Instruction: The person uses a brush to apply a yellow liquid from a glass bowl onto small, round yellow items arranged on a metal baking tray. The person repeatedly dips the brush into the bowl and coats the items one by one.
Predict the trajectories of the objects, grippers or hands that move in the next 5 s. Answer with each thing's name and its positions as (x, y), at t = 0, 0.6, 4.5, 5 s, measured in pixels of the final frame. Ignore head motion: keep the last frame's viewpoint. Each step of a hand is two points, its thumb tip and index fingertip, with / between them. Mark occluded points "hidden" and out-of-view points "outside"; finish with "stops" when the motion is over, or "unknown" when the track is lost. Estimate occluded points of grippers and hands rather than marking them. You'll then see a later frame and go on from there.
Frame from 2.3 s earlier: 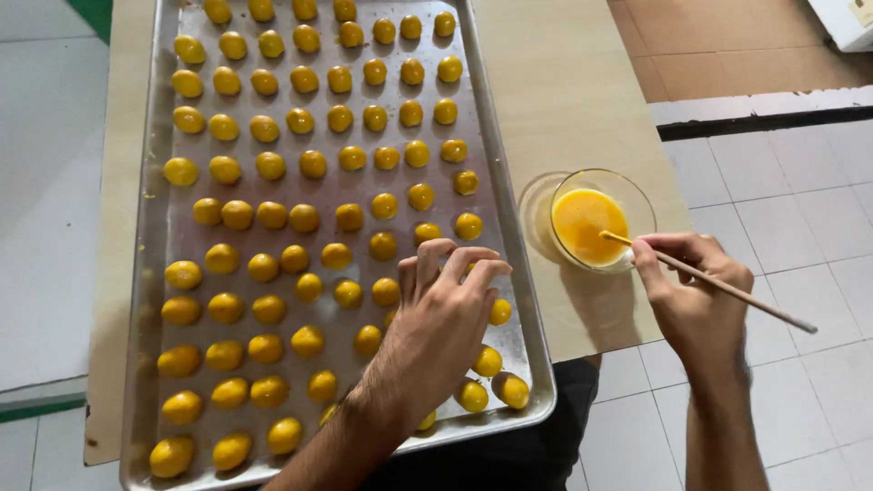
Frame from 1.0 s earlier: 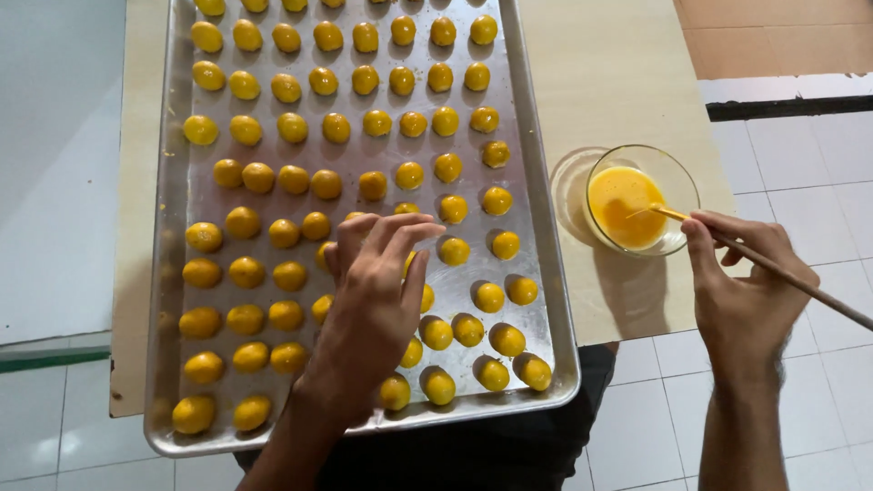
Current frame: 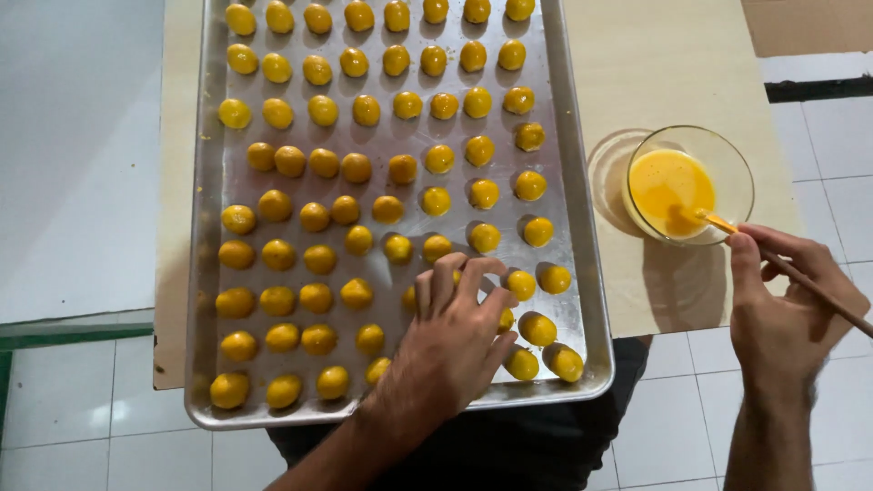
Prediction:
left hand: (507, 332)/(508, 311) (509, 340)/(503, 317) (325, 239)/(353, 238) (349, 252)/(363, 241)

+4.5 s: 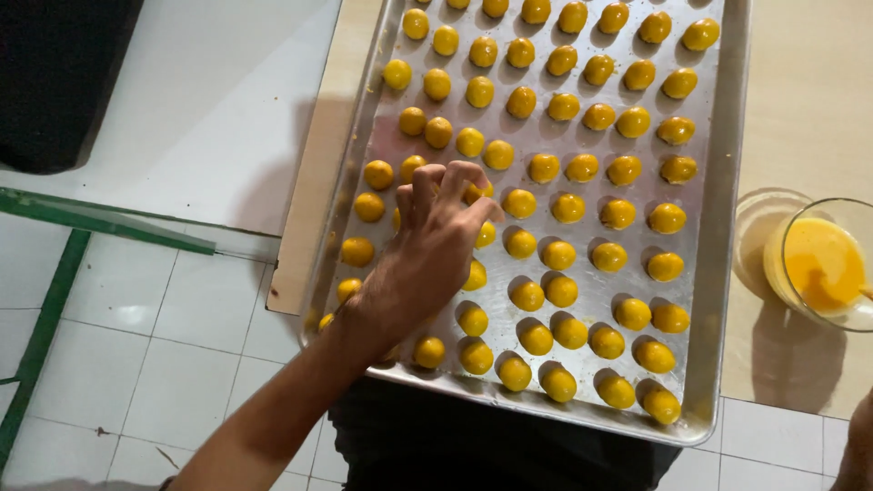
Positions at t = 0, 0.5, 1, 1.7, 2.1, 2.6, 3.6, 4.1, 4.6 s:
wooden-handled brush: hidden hidden outside outside outside outside outside (796, 373) (823, 395)
left hand: (461, 222)/(488, 228) (480, 241)/(498, 234) (516, 258)/(534, 248) (555, 268)/(571, 257) (585, 270)/(605, 260) (597, 282)/(620, 272) (598, 276)/(618, 267) (533, 276)/(542, 254) (549, 280)/(560, 245)

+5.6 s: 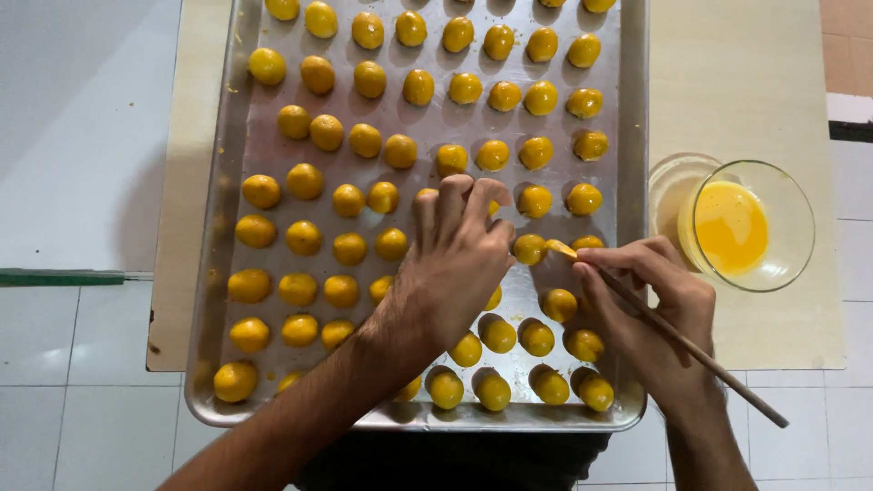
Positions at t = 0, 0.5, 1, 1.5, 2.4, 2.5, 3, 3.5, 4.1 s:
wooden-handled brush: (666, 330) (671, 342) (650, 346) (635, 341) (638, 322) (624, 333) (629, 319) (660, 312) (670, 320)
left hand: (502, 260)/(490, 255) (445, 235)/(455, 222) (437, 257)/(477, 236) (459, 290)/(502, 287) (444, 266)/(484, 253) (444, 267)/(482, 251) (457, 278)/(494, 267) (470, 264)/(495, 259) (484, 274)/(512, 255)
right hand: (577, 273)/(578, 257) (573, 282)/(573, 271) (556, 293)/(552, 282) (544, 289)/(541, 280) (545, 271)/(541, 258) (538, 286)/(529, 270) (535, 272)/(529, 257) (560, 273)/(556, 254) (574, 270)/(571, 252)

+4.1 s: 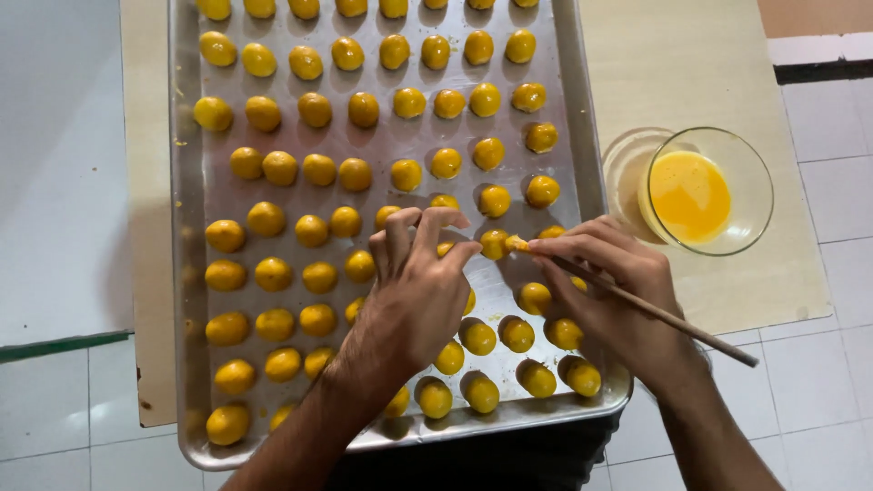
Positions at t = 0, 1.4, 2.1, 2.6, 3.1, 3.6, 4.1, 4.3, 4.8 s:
wooden-handled brush: (632, 300) (611, 317) (641, 267) (639, 296) (635, 302) (610, 299) (605, 300) (637, 296) (643, 266)
left hand: (451, 281)/(476, 258) (455, 271)/(489, 242) (455, 275)/(483, 257) (450, 276)/(484, 258) (445, 281)/(500, 243) (448, 275)/(498, 250) (445, 274)/(495, 253) (442, 279)/(493, 249) (441, 278)/(483, 250)
right hand: (535, 264)/(527, 248) (530, 294)/(512, 279) (546, 253)/(541, 239) (545, 270)/(542, 254) (541, 290)/(538, 271) (527, 288)/(514, 275) (524, 289)/(511, 277) (539, 287)/(536, 272) (543, 266)/(543, 257)

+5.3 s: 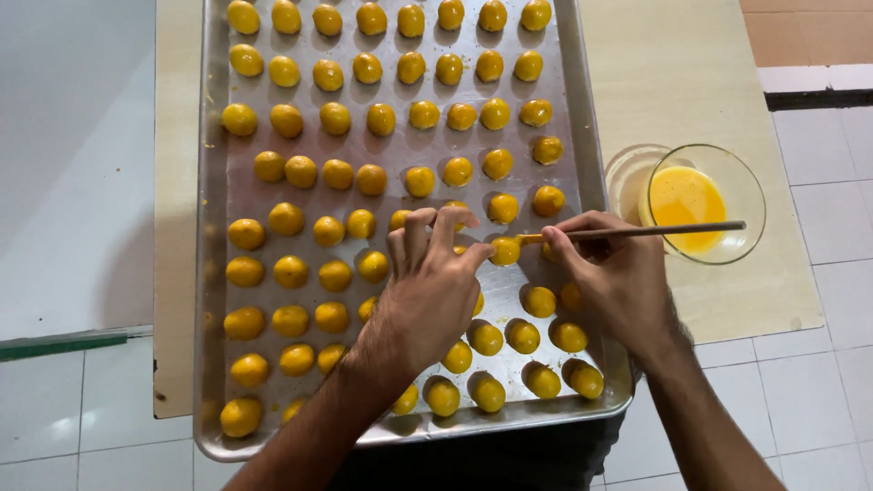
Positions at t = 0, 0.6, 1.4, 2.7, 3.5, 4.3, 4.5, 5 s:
wooden-handled brush: (629, 232) (635, 235) (624, 331) (629, 293) (630, 275) (624, 246) (654, 295) (622, 313)
right hand: (543, 235)/(546, 238) (547, 236)/(553, 238) (544, 294)/(537, 280) (546, 271)/(543, 256) (539, 253)/(539, 243) (535, 229)/(535, 226) (551, 264)/(550, 252) (541, 283)/(531, 277)

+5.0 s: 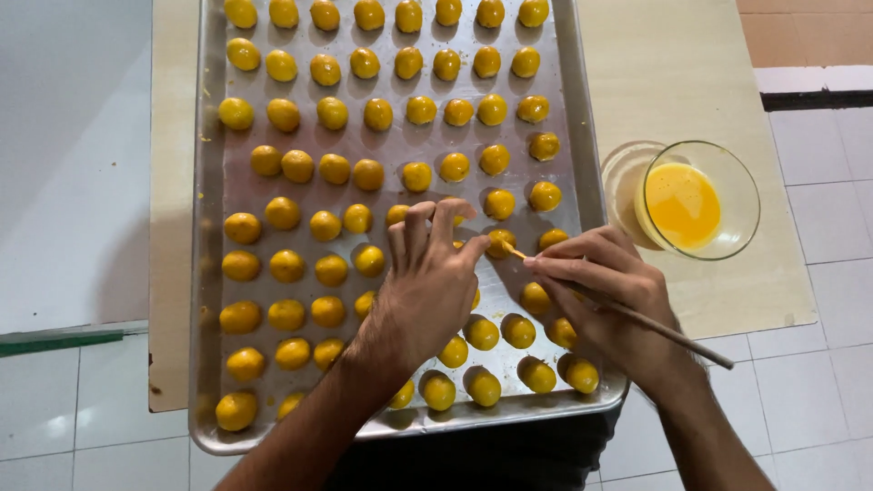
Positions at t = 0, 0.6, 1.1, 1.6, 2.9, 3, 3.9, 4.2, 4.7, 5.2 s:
wooden-handled brush: (617, 307) (636, 282) (681, 326) (804, 294) (840, 277) (830, 277) (813, 286) (814, 289) (834, 286) (801, 298)
left hand: (460, 265)/(482, 252) (454, 271)/(484, 256) (483, 284)/(533, 255) (584, 292)/(620, 262) (586, 283)/(613, 260) (588, 283)/(611, 260) (585, 293)/(616, 268) (585, 298)/(610, 272) (568, 310)/(597, 276) (592, 305)/(630, 270)
right hand: (536, 278)/(527, 271) (549, 259)/(542, 241) (596, 278)/(605, 262) (728, 248)/(728, 244) (743, 234)/(747, 216) (737, 237)/(740, 216) (731, 249)/(734, 231) (747, 240)/(745, 233) (743, 234)/(755, 241) (733, 248)/(754, 234)

